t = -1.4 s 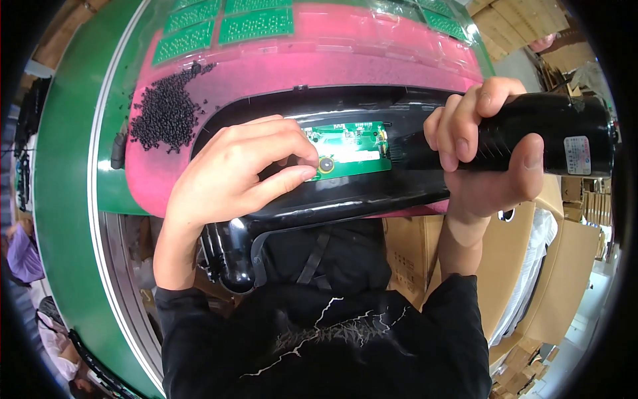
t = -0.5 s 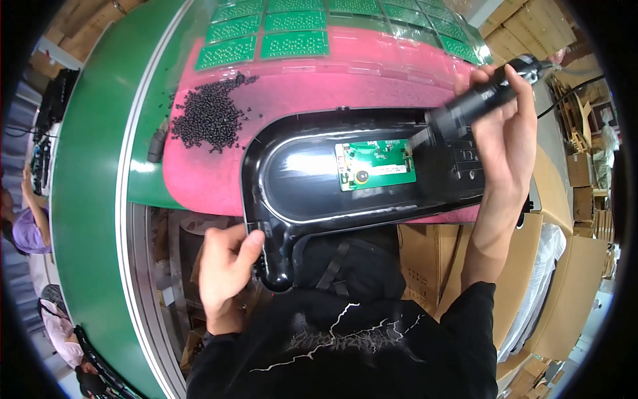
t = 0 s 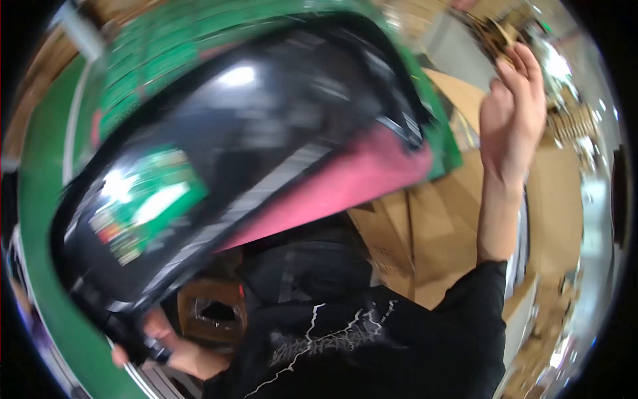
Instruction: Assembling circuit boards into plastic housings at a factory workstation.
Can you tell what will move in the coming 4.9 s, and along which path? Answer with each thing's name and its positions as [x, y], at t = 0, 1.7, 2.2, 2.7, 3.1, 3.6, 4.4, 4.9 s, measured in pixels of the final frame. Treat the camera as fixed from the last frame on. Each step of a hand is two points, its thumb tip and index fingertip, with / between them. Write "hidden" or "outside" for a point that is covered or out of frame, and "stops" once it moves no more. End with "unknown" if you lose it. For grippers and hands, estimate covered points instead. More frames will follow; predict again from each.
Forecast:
black plastic housing with circuit board: [234, 160] [57, 323] stops
black plastic housing: hidden [532, 122] [322, 166] [296, 147] [285, 146] [258, 162] stops
green circuit board: [155, 90] [155, 90] [155, 90] [173, 69] [141, 79] [208, 124] [235, 185] [232, 151]
left hand: [119, 348]/[116, 303] [119, 200]/[152, 146] [203, 238]/[213, 194] [174, 204]/[181, 156] [176, 179]/[136, 132] [200, 193]/[179, 113] [212, 226]/[211, 162] [214, 192]/[208, 140]
right hand: [507, 65]/[510, 43] [574, 197]/[565, 189] [406, 180]/[410, 188] [192, 59]/[182, 45] [168, 55]/[164, 50] [269, 81]/[256, 62] [304, 211]/[291, 148] [292, 160]/[278, 118]

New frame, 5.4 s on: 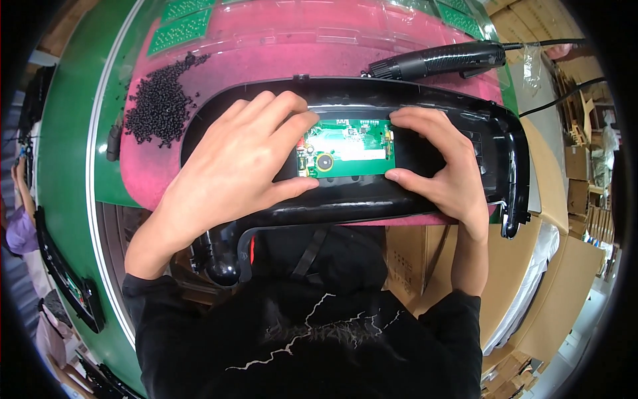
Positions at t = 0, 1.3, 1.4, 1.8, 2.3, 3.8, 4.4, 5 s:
black electric screwdriver: [437, 61] [438, 13] [431, 28] [367, 101] [330, 158] [482, 64] [453, 40] [295, 100]
green circuit board: [346, 148] [331, 126] stops
left hand: [296, 179]/[312, 120] [287, 127]/[287, 104] [290, 134]/[295, 113] [274, 170]/[284, 193] [274, 120]/[274, 114] [297, 150]/[292, 137] [287, 136]/[300, 126] [285, 141]/[278, 126]
right hand: [398, 173]/[400, 122] outside [530, 6]/outside [574, 70]/outside unknown

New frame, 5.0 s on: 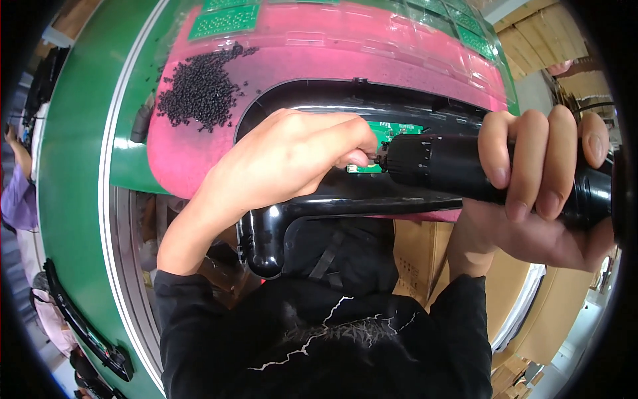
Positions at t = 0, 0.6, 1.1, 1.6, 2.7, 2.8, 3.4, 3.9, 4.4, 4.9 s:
black electric screwdriver: [498, 172] [490, 106] [468, 69] [501, 166] [482, 152] [477, 158] [521, 206] [526, 234] [516, 227] [540, 187]
left hand: [360, 161]/[358, 148] [334, 116]/[341, 111] [341, 118]/[326, 115] [354, 141]/[355, 132] [338, 122]/[319, 132] [337, 120]/[314, 131] [348, 164]/[350, 151] [364, 176]/[368, 162] [359, 189]/[364, 169] [335, 140]/[318, 98]
right hand: [601, 260]/[599, 147] [530, 121]/[451, 54] [480, 63]/[399, 35] [599, 284]/[593, 153] [535, 204]/[440, 105] [469, 235]/[415, 118] unknown

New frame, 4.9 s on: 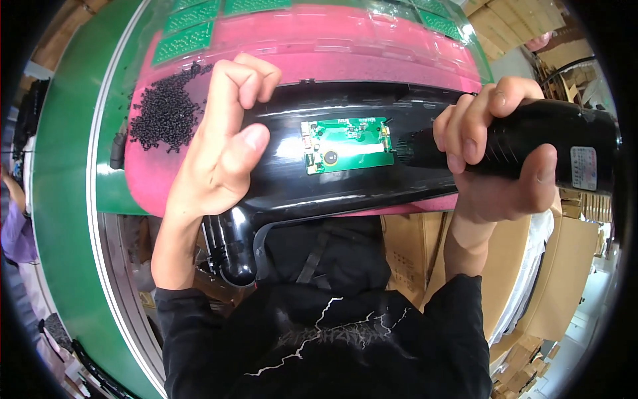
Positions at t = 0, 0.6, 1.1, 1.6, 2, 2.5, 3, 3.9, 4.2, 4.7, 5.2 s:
black electric screwdriver: [508, 142] [499, 125] [507, 138] [493, 120] [502, 111] [427, 48] stops
black plastic housing: [359, 160] [359, 160] [359, 160] [359, 160] [359, 160] [357, 164] [60, 53] hidden hidden hidden [47, 262]
black plastic housing: hidden hidden hidden hidden hidden hidden hidden [531, 278] [531, 278] [566, 300] [566, 274]
green circuit board: [348, 145] [348, 145] [348, 145] [348, 145] [348, 145] [352, 154] hidden hidden hidden hidden [52, 272]
left hand: [268, 135]/[252, 101] [285, 127]/[285, 107] [272, 110]/[267, 89] [266, 107]/[264, 83] [169, 148]/[171, 162] [224, 263]/[277, 234] [58, 253]/[60, 225] [40, 175]/[55, 133] [245, 232]/[248, 193] [380, 286]/[389, 274] [446, 276]/[474, 232]
right hand: [563, 160]/[488, 87] [537, 132]/[469, 87] [559, 148]/[492, 96] [522, 125]/[458, 83] [542, 101]/[477, 66] [508, 66]/[489, 44] [564, 175]/[575, 180] [557, 286]/[551, 295] [545, 289]/[546, 287] [574, 306]/[570, 305] unknown

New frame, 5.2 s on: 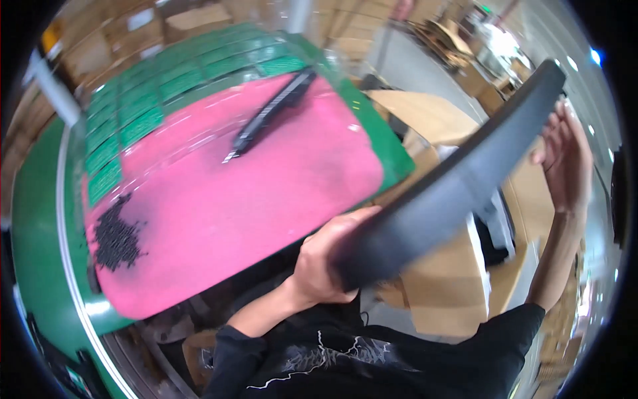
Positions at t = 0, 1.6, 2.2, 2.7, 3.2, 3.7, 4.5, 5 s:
black electric screwdriver: [273, 111] [273, 111] [273, 111] [273, 111] [273, 111] [273, 111] [248, 93] [211, 120]
black plastic housing: [454, 185] [273, 217] stops
green circuit board: [281, 66] [203, 150] [286, 267] [260, 222] [254, 226] [257, 225] [267, 204] [267, 204]
left hand: [360, 260]/[335, 219] [191, 230]/[146, 185] [235, 293]/[230, 232] [214, 260]/[204, 213] [211, 257]/[200, 211] [207, 260]/[195, 211] [117, 237]/[118, 225] [145, 200]/[143, 186]
right hand: [565, 109]/[540, 99] [156, 175]/[185, 76] [305, 226]/[301, 222] [283, 225]/[261, 183] [274, 216]/[253, 184] [272, 216]/[247, 183] [248, 69]/[266, 42] [225, 45]/[183, 67]

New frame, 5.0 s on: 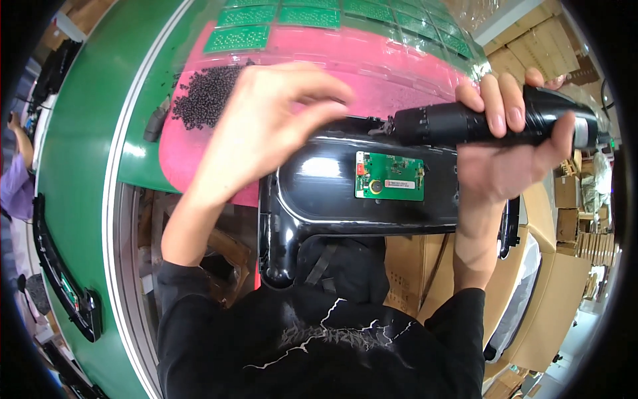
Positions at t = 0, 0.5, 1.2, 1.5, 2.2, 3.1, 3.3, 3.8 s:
black electric screwdriver: [488, 118] [520, 196] [529, 203] [552, 179] [540, 155] [490, 166] [461, 184] [473, 170]
left hand: [329, 109]/[340, 92] [390, 142]/[402, 137] [405, 165]/[418, 148] [387, 133]/[396, 127] [373, 165]/[375, 158] [358, 120]/[353, 126] [353, 117]/[354, 124] [343, 152]/[343, 140]
right hand: [576, 124]/[538, 77] [603, 256]/[601, 195] [592, 299]/[605, 207] [607, 225]/[584, 143] [588, 155]/[542, 110] [532, 187]/[491, 119] [512, 227]/[456, 141] [567, 303]/[566, 157]

